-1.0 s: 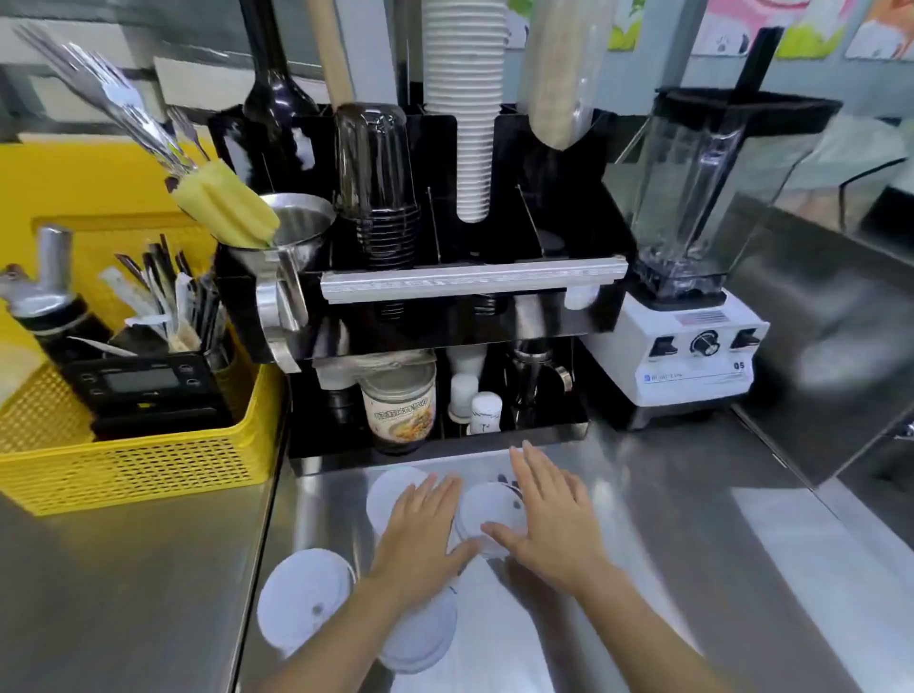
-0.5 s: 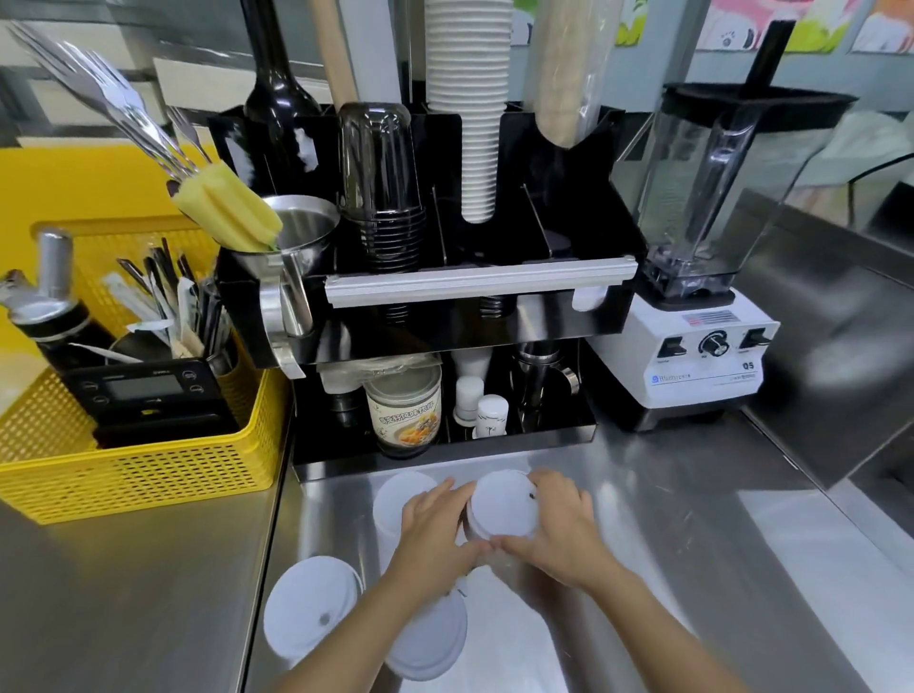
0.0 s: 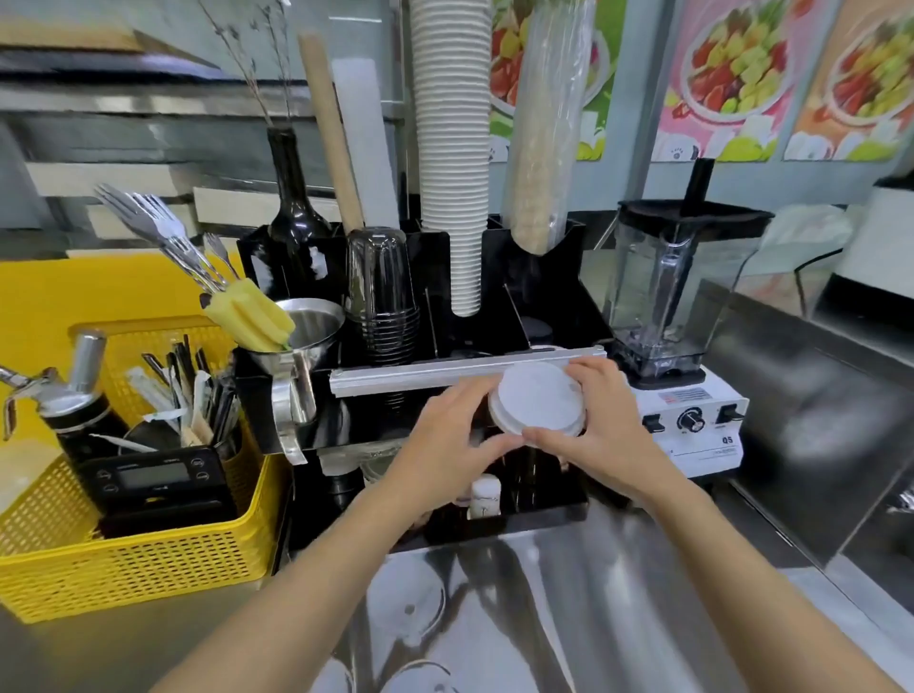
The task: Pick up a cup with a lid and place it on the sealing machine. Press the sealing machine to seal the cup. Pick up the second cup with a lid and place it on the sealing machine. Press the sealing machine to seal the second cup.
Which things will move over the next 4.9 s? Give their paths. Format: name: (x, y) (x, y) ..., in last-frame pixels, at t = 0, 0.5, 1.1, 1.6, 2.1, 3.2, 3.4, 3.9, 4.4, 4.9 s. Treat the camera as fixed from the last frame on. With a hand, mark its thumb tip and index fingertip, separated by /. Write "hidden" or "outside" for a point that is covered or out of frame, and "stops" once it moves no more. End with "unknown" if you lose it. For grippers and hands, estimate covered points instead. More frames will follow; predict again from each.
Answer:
white plastic cup lid: (538, 399) (555, 300) (550, 343) (553, 346) hidden hidden hidden hidden hidden hidden
white plastic cup lid: (418, 680) (418, 680) (418, 680) (418, 680) outside (563, 364) (581, 301) (561, 308) (556, 338) (556, 338)
left hand: (525, 433)/(512, 368) (546, 322)/(537, 286) (542, 332)/(543, 345) (493, 412)/(488, 371) outside/(395, 638) (544, 395)/(526, 330) (571, 335)/(554, 280) (556, 328)/(545, 303) (547, 329)/(542, 336) (451, 451)/(444, 410)
right hand: (518, 438)/(552, 369) (539, 322)/(572, 291) (547, 341)/(553, 351) (511, 413)/(523, 361) outside/(422, 636) (553, 412)/(554, 340) (567, 347)/(570, 289) (551, 332)/(556, 307) (553, 333)/(555, 335) (464, 458)/(463, 414)

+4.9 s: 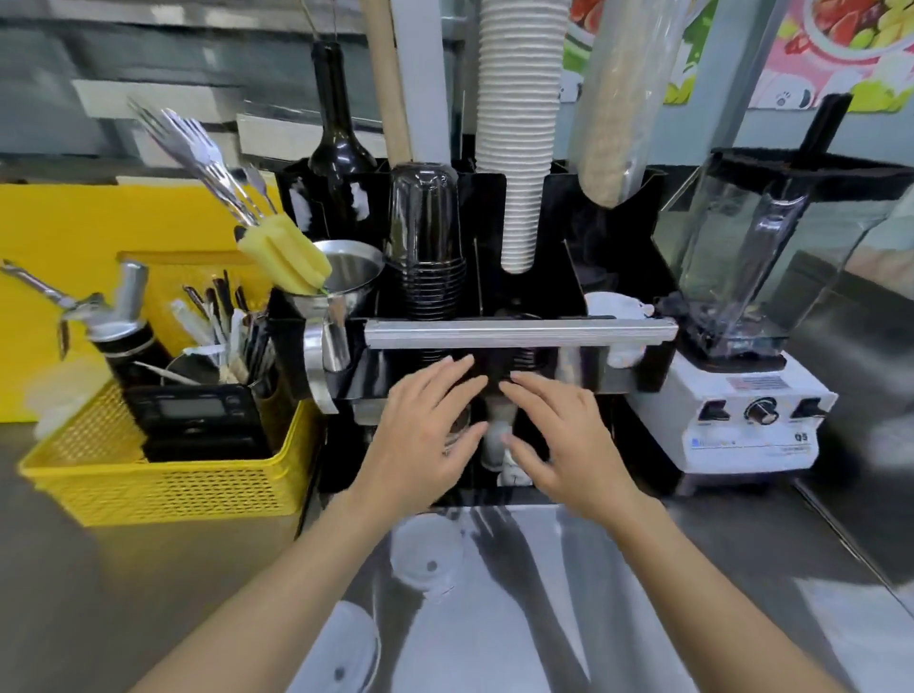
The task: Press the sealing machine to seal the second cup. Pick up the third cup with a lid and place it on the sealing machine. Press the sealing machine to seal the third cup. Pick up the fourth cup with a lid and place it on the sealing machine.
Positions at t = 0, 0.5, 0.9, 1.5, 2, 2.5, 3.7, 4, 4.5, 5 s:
white plastic cup lid: (427, 550) (430, 548) (429, 548) (545, 374) (631, 279) (616, 301) stops
white plastic cup lid: (340, 652) (340, 652) (340, 652) (340, 652) hidden hidden (312, 671) (311, 676) (515, 400) (645, 240)
left hand: (486, 421)/(483, 376) (421, 569)/(397, 502) (423, 570)/(406, 514) (540, 412)/(520, 340) (626, 283)/(610, 238) (603, 291)/(592, 313) (324, 687)/(311, 598) outside/(316, 617) (511, 420)/(493, 352) (631, 264)/(605, 225)
right hand: (501, 430)/(503, 381) (427, 577)/(452, 509) (414, 576)/(439, 521) (530, 412)/(564, 341) (632, 281)/(645, 245) (619, 295)/(644, 324) outside/(338, 594) outside/(347, 604) (520, 429)/(527, 376) (633, 267)/(638, 235)

